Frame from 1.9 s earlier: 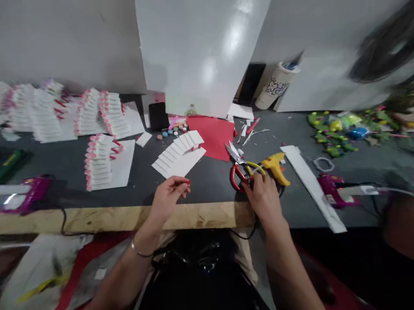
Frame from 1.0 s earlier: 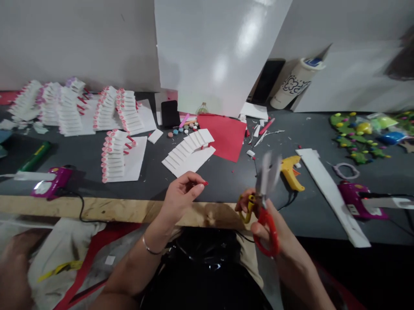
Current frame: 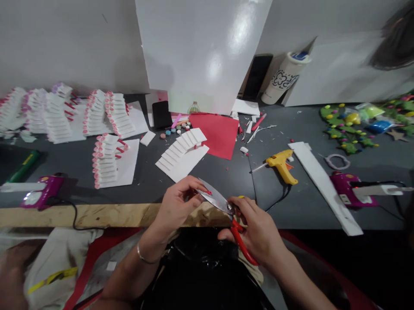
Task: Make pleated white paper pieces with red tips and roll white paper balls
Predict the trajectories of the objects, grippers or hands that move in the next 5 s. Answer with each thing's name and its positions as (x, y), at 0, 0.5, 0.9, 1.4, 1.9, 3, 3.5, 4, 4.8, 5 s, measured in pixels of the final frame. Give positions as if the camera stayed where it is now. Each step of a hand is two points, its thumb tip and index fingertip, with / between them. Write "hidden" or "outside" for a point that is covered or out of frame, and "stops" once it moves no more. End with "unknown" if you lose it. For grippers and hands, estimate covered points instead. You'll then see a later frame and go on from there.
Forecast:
scissors with red and yellow handles: (231, 213) (234, 216) (235, 216) (250, 179) (238, 162) stops
small red paper piece: (207, 192) (206, 190) (208, 190) (208, 182) (200, 180) (197, 150) (196, 149) hidden hidden hidden
left hand: (206, 195)/(206, 195) (210, 196)/(207, 198) (212, 194)/(211, 194) (208, 184)/(210, 182) (202, 182)/(200, 182) (188, 154)/(184, 138) (186, 153)/(184, 137) (190, 153)/(188, 139) stops
right hand: (216, 230)/(225, 206) (220, 234)/(227, 214) (221, 228)/(226, 212) (240, 185)/(248, 174) (237, 170)/(241, 156) (198, 152)/(196, 151) stops

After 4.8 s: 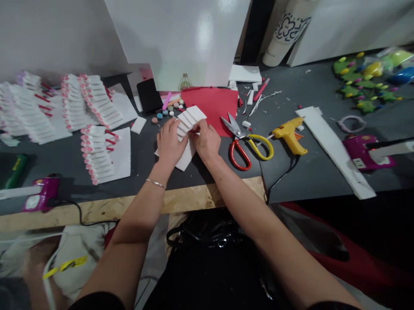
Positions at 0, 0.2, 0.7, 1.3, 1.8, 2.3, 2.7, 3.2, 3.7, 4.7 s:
yellow hot glue gun: (289, 133) (289, 133) (289, 133) (289, 133) (289, 133) (289, 133) (289, 133) (289, 133) (286, 129) (255, 185)
small red paper piece: hidden hidden (193, 132) hidden hidden (196, 133) (197, 139) (212, 146) (209, 154) (202, 156)
left hand: (186, 136)/(182, 121) (186, 137)/(180, 120) (185, 138)/(180, 120) (184, 138)/(180, 121) (184, 137)/(179, 120) (187, 137)/(178, 120) (197, 142)/(196, 136) (211, 148)/(212, 145) (207, 158)/(209, 156) (198, 159)/(202, 158)
right hand: (193, 133)/(193, 130) (194, 134)/(193, 131) (191, 133)/(192, 133) (190, 134)/(190, 135) (190, 134)/(191, 135) (196, 137)/(194, 137) (198, 143)/(195, 143) (216, 146)/(215, 152) (284, 143)/(289, 137) (240, 202)/(234, 197)

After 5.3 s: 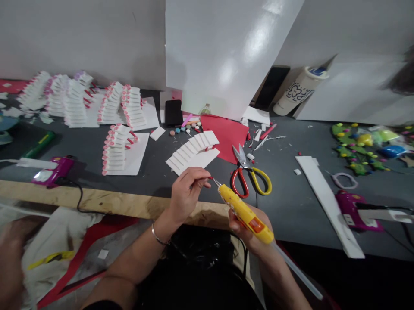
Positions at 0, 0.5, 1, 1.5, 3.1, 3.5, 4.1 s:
yellow hot glue gun: (247, 214) (246, 215) (240, 218) (233, 220) (237, 220) (294, 201) (280, 167)
small red paper piece: (211, 177) (211, 177) (202, 167) (208, 172) (208, 171) (203, 165) (203, 152)
left hand: (207, 179)/(211, 178) (206, 178)/(211, 178) (205, 170)/(202, 171) (208, 173)/(206, 174) (211, 172)/(208, 178) (205, 168)/(200, 170) (201, 154)/(201, 153)

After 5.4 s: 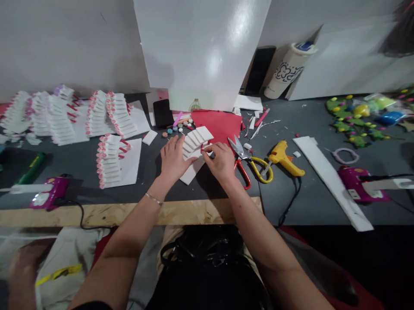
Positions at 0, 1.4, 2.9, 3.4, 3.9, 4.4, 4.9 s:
white pleated paper piece on a base: (195, 149) (195, 149) (194, 153) (188, 144) (196, 149) (194, 156) (189, 128)
left hand: (194, 157)/(185, 137) (195, 155)/(191, 138) (191, 161)/(179, 136) (184, 153)/(167, 132) (169, 140)/(175, 141) (168, 142)/(169, 144) (171, 146)/(168, 145)
right hand: (204, 152)/(202, 153) (201, 150)/(200, 151) (223, 147)/(220, 140) (201, 154)/(205, 155) (213, 147)/(208, 144) (214, 142)/(207, 147) (217, 142)/(213, 143)

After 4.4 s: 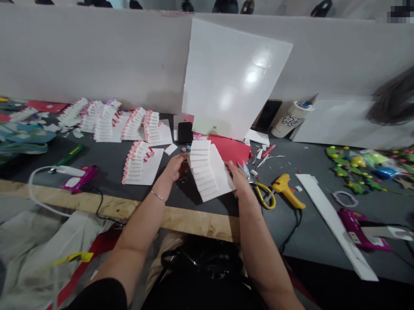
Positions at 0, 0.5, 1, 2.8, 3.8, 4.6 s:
white pleated paper piece on a base: (210, 170) (210, 146) (220, 155) hidden (202, 172) (202, 172)
left hand: (189, 154)/(190, 156) (191, 158)/(189, 157) (202, 167)/(201, 168) (178, 149)/(183, 152) (151, 145)/(161, 143) (164, 145)/(167, 145)

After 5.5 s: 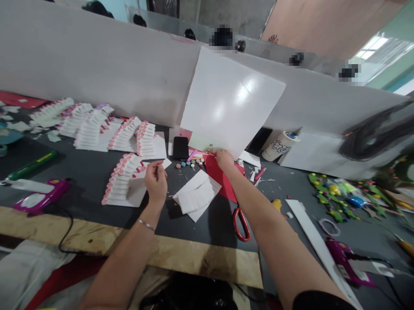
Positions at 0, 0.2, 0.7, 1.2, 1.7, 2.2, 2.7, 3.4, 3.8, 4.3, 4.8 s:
white pleated paper piece on a base: (197, 195) (197, 195) (197, 195) (197, 195) (199, 192) (202, 189) stops
thin red paper strip: (210, 153) (210, 154) (230, 169) (230, 202) (222, 204) (210, 209) (209, 209) (206, 202) stops
left hand: (161, 166)/(163, 164) (161, 165)/(163, 164) (163, 163)/(166, 162) (189, 215)/(184, 189) (182, 207)/(174, 183) (183, 202)/(180, 181) (177, 215)/(177, 205) (181, 217)/(182, 209) (182, 217)/(183, 209) stops
right hand: (218, 156)/(215, 156) (217, 157)/(215, 156) (229, 177)/(227, 175) (226, 209)/(225, 209) (219, 213)/(218, 213) (211, 218)/(208, 217) (208, 216)/(206, 215) (206, 209)/(204, 209) stops

